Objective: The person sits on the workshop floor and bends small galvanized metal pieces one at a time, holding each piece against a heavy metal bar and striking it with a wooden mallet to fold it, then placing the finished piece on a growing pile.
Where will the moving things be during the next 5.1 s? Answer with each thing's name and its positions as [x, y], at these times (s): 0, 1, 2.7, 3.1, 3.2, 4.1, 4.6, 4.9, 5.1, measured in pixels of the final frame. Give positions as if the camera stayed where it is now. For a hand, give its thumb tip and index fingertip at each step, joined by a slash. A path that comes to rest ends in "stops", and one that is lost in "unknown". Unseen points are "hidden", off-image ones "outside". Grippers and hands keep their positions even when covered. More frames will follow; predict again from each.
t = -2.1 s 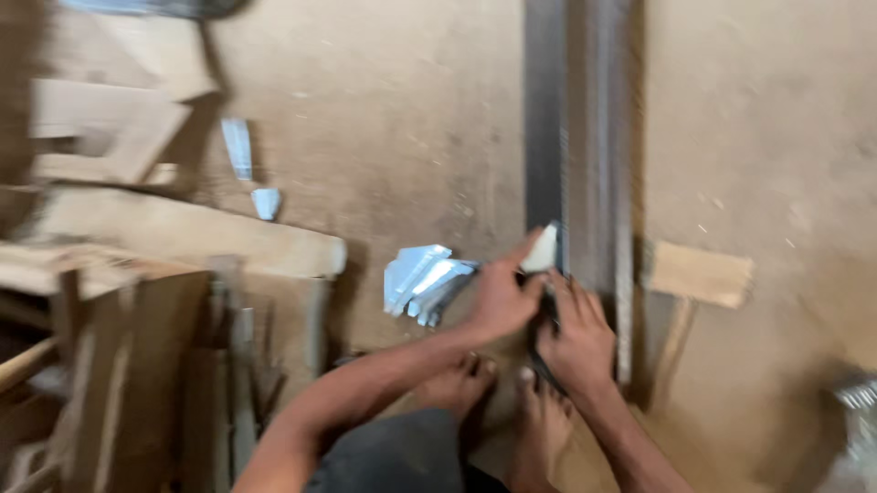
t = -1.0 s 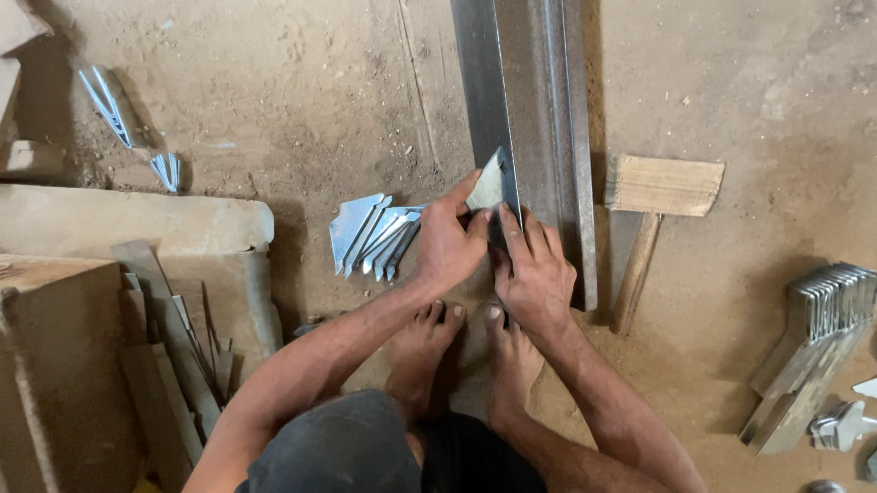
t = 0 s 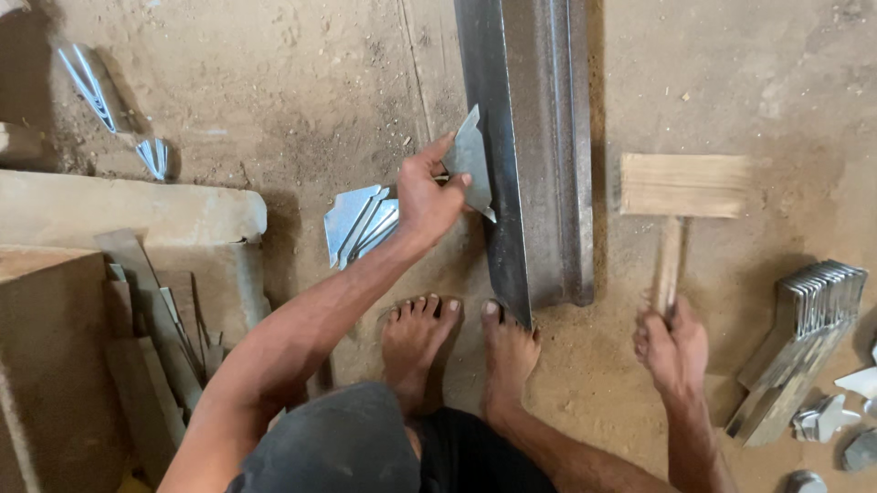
wooden mallet: [681, 196] [632, 204] hidden hidden [767, 417] [737, 224] [724, 271] [715, 303] [630, 255]
triangular galvanized metal piece: [471, 162] [501, 178] [506, 180] [499, 182] [494, 183] [487, 180] [474, 186] [462, 192] [456, 193]
left hand: [465, 177]/[454, 131] [496, 197]/[486, 150] [508, 193]/[501, 145] [498, 195]/[493, 151] [495, 195]/[490, 153] [499, 189]/[495, 169] [483, 193]/[478, 177] [469, 196]/[461, 181] [466, 201]/[459, 186]
right hand: [644, 309]/[643, 297] [613, 296]/[604, 312] [765, 421]/[747, 388] [705, 386]/[718, 354] [638, 340]/[638, 319] [670, 328]/[644, 323] [694, 353]/[649, 338] [659, 318]/[617, 306] [601, 301]/[570, 301]

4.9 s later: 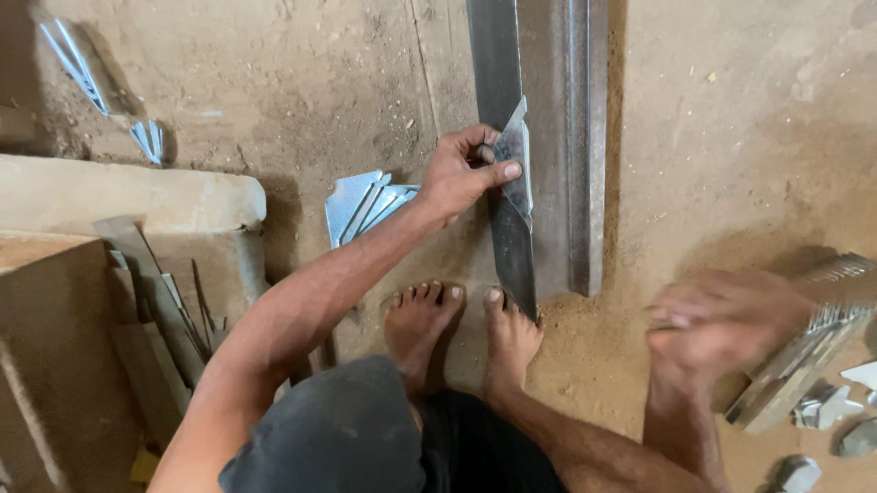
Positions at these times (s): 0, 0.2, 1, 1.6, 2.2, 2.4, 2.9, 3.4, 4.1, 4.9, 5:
wooden mallet: [839, 285] [721, 227] [702, 191] [688, 163] [596, 199] [787, 315] [799, 145] [681, 201] [661, 200] [670, 198] [671, 198]
stack of galvanized metal pieces: [364, 204] [364, 204] [364, 204] [364, 204] [364, 204] [364, 204] [364, 204] [364, 204] [364, 204] [353, 199] [344, 200]
triangular galvanized metal piece: [515, 155] [508, 157] [502, 158] [503, 157] [499, 160] [500, 159] [503, 159] [504, 152] [340, 193] hidden hidden
left hand: [524, 160]/[513, 142] [521, 165]/[511, 149] [514, 172]/[493, 148] [519, 180]/[488, 141] [518, 181]/[487, 141] [516, 182]/[487, 141] [520, 180]/[489, 141] [531, 165]/[488, 125] [338, 220]/[322, 166] [346, 208]/[370, 198] [329, 206]/[359, 193]
right hand: [754, 301]/[699, 286] [677, 281]/[635, 281] [741, 282]/[691, 280] [667, 259]/[630, 272] [703, 295]/[644, 298] [755, 328]/[684, 319] [728, 280]/[667, 286] [626, 272]/[632, 283] [607, 275]/[623, 279] [610, 269]/[628, 277] [610, 267]/[629, 276]

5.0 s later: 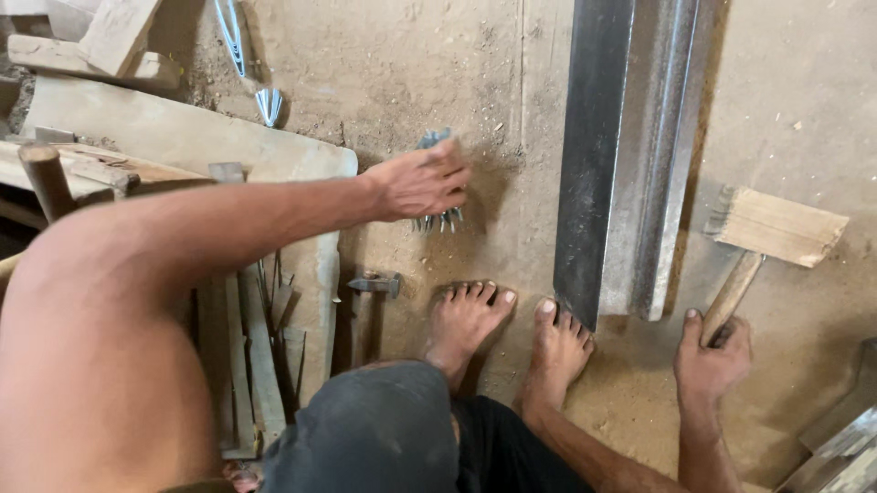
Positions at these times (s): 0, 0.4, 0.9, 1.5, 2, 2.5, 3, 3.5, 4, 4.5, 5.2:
wooden mallet: [774, 236] [775, 234] [774, 235] outside [844, 272] [733, 253] [848, 401] [685, 249] [809, 372] [753, 266] [801, 258]
stack of galvanized metal pieces: [437, 185] [426, 95] [495, 128] stops
triangular galvanized metal piece: hidden hidden hidden [463, 99] [632, 181] [648, 176] [631, 174] [628, 168] [630, 166] [632, 169] [678, 170]
left hand: [419, 190]/[450, 182] [437, 121]/[407, 100] [474, 127]/[475, 73] [451, 117]/[452, 75] [585, 194]/[585, 166] [592, 193]/[598, 167] [589, 196]/[593, 165] [586, 200]/[591, 171] [587, 201]/[596, 173] [585, 200]/[592, 173] [588, 211]/[608, 203]
right hand: [694, 300]/[715, 313] [695, 300]/[715, 314] [693, 303]/[717, 314] [865, 313]/[847, 301] [678, 344]/[681, 354] [670, 354]/[661, 359] [679, 367]/[673, 367] [664, 359]/[662, 371] [671, 369]/[662, 376] [668, 353]/[664, 354] [703, 339]/[697, 354]

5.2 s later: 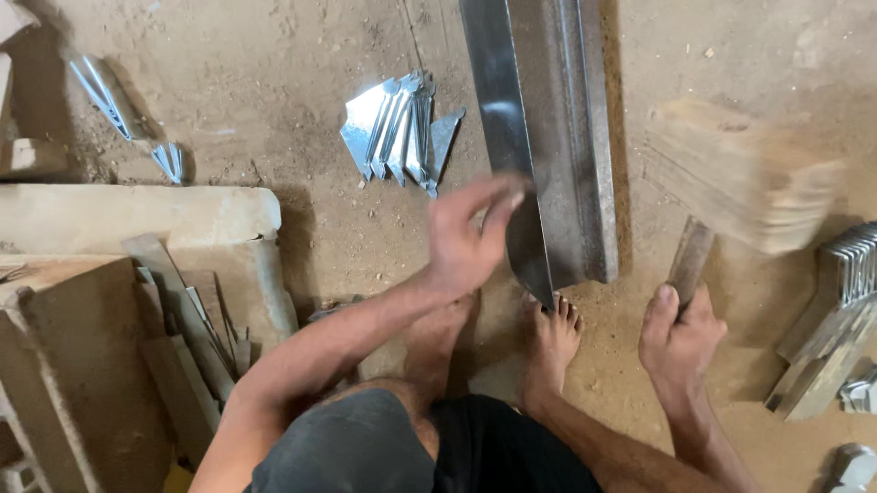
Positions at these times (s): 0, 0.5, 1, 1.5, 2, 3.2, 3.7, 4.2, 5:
wooden mallet: [733, 185] [677, 209] [682, 205] [688, 205] [686, 208] [631, 200] [783, 312] [654, 194] [711, 187]
triangular galvanized metal piece: [518, 192] [515, 267] [450, 235] [470, 260] stops
triangular galvanized metal piece: hidden hidden hidden [348, 128] [478, 156] [526, 169] [525, 169] [525, 170] [517, 199]
left hand: [509, 197]/[525, 186] [484, 255]/[487, 243] [473, 237]/[464, 218] [365, 142]/[336, 94] [457, 175]/[455, 153] [514, 183]/[510, 155] [517, 184]/[517, 157] [518, 184]/[515, 158] [506, 207]/[503, 178]
right hand: [658, 286]/[658, 300] [643, 274]/[656, 286] [643, 274]/[653, 285] [645, 270]/[653, 280] [653, 280]/[662, 289] [628, 310]/[627, 316] [647, 335]/[641, 342] [636, 312]/[635, 319] [656, 304]/[641, 321]

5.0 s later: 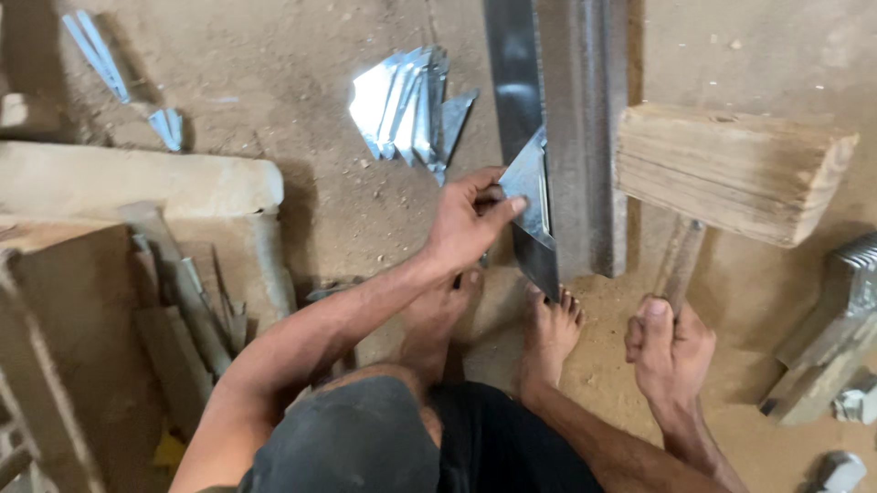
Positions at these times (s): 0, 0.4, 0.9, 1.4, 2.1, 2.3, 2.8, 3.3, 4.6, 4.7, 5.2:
wooden mallet: [724, 185] [705, 187] [676, 186] [674, 190] [665, 185] [671, 188] [672, 188] [679, 191] [816, 343] [615, 182] [801, 270]
triangular galvanized metal piece: [529, 185] [477, 207] stops
triangular galvanized metal piece: hidden [369, 90] [525, 154] [378, 116] [316, 91] [346, 93] [377, 89] hidden hidden hidden hidden
triangular galvanized metal piece: hidden hidden hidden hidden hidden hidden hidden [385, 88] [544, 145] stops
left hand: [513, 194]/[512, 164] [373, 121]/[345, 71] [511, 167]/[512, 143] [351, 127]/[346, 80] [326, 93]/[291, 75] [338, 98]/[330, 72] [359, 121]/[342, 64] [387, 112]/[367, 83] [536, 157]/[539, 129] stops
right hand: [658, 301]/[641, 317] [652, 302]/[635, 316] [638, 300]/[624, 320] [641, 300]/[627, 317] [637, 297]/[621, 314] [639, 298]/[624, 314] [643, 300]/[629, 317] [647, 302]/[632, 317] [645, 327]/[651, 314] [635, 311]/[644, 305] [650, 311]/[648, 308]

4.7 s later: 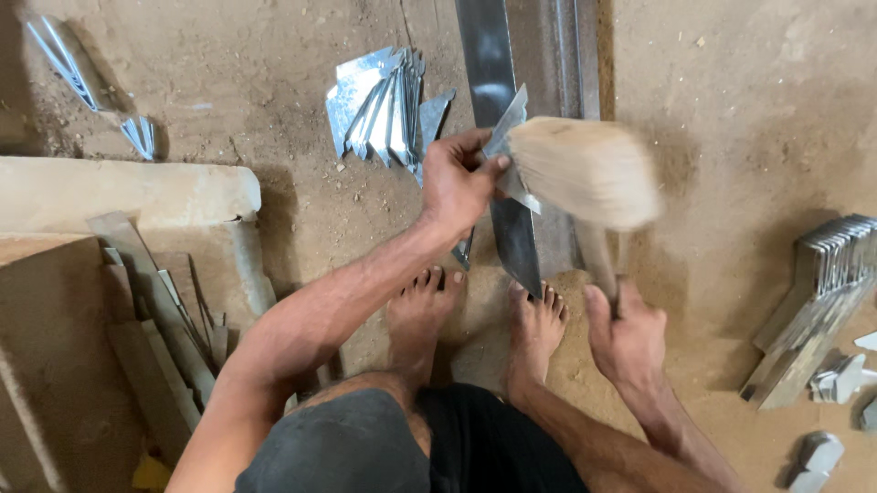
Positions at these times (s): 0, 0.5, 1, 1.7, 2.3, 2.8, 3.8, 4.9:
wooden mallet: [584, 181] [758, 259] [675, 160] [682, 186] stops
triangular galvanized metal piece: [462, 252] [462, 252] [462, 252] [462, 252] [456, 187] [448, 225] [462, 209] [466, 232]
triangular galvanized metal piece: [510, 145] [514, 147] [517, 148] [421, 214] [388, 223] [392, 221] [379, 215] [467, 217]
left hand: [505, 160]/[507, 134] [509, 160]/[510, 132] [512, 156]/[516, 132] [416, 217]/[411, 198] [403, 227]/[388, 213] [403, 232]/[388, 207] [389, 223]/[375, 204] [389, 270]/[392, 254]
right hand: [609, 306]/[618, 299] [622, 305]/[621, 302] [622, 286]/[619, 300] [621, 280]/[633, 278] [457, 222]/[457, 207] [463, 220]/[463, 179] [444, 240]/[443, 221] [523, 303]/[536, 284]

